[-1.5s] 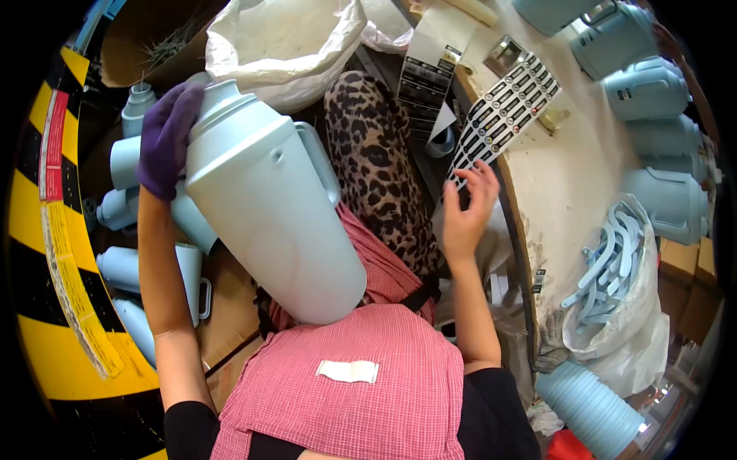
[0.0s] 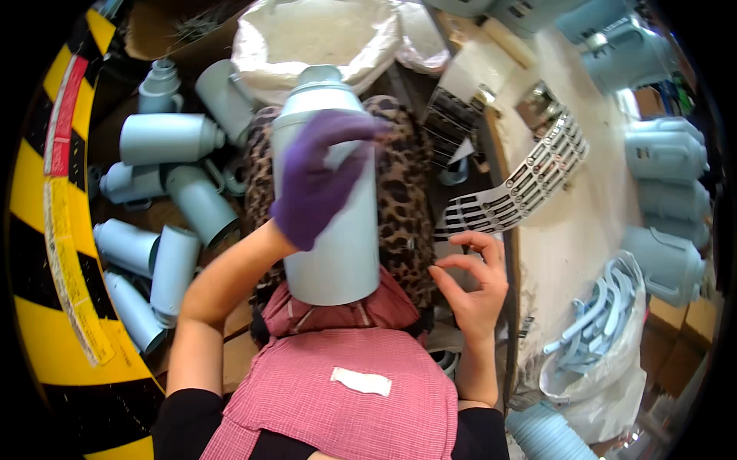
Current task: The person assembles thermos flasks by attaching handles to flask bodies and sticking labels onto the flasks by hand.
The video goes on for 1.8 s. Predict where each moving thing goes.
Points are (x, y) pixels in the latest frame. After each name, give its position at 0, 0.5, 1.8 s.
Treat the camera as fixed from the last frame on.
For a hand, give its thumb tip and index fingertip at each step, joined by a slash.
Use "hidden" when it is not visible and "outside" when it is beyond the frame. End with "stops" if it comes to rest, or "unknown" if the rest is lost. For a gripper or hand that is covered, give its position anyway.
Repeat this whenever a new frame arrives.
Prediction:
left hand: (377, 151)/(388, 126) (282, 134)/(316, 152) (326, 133)/(308, 149)
right hand: (439, 262)/(445, 258) (347, 152)/(356, 147) (347, 141)/(360, 141)

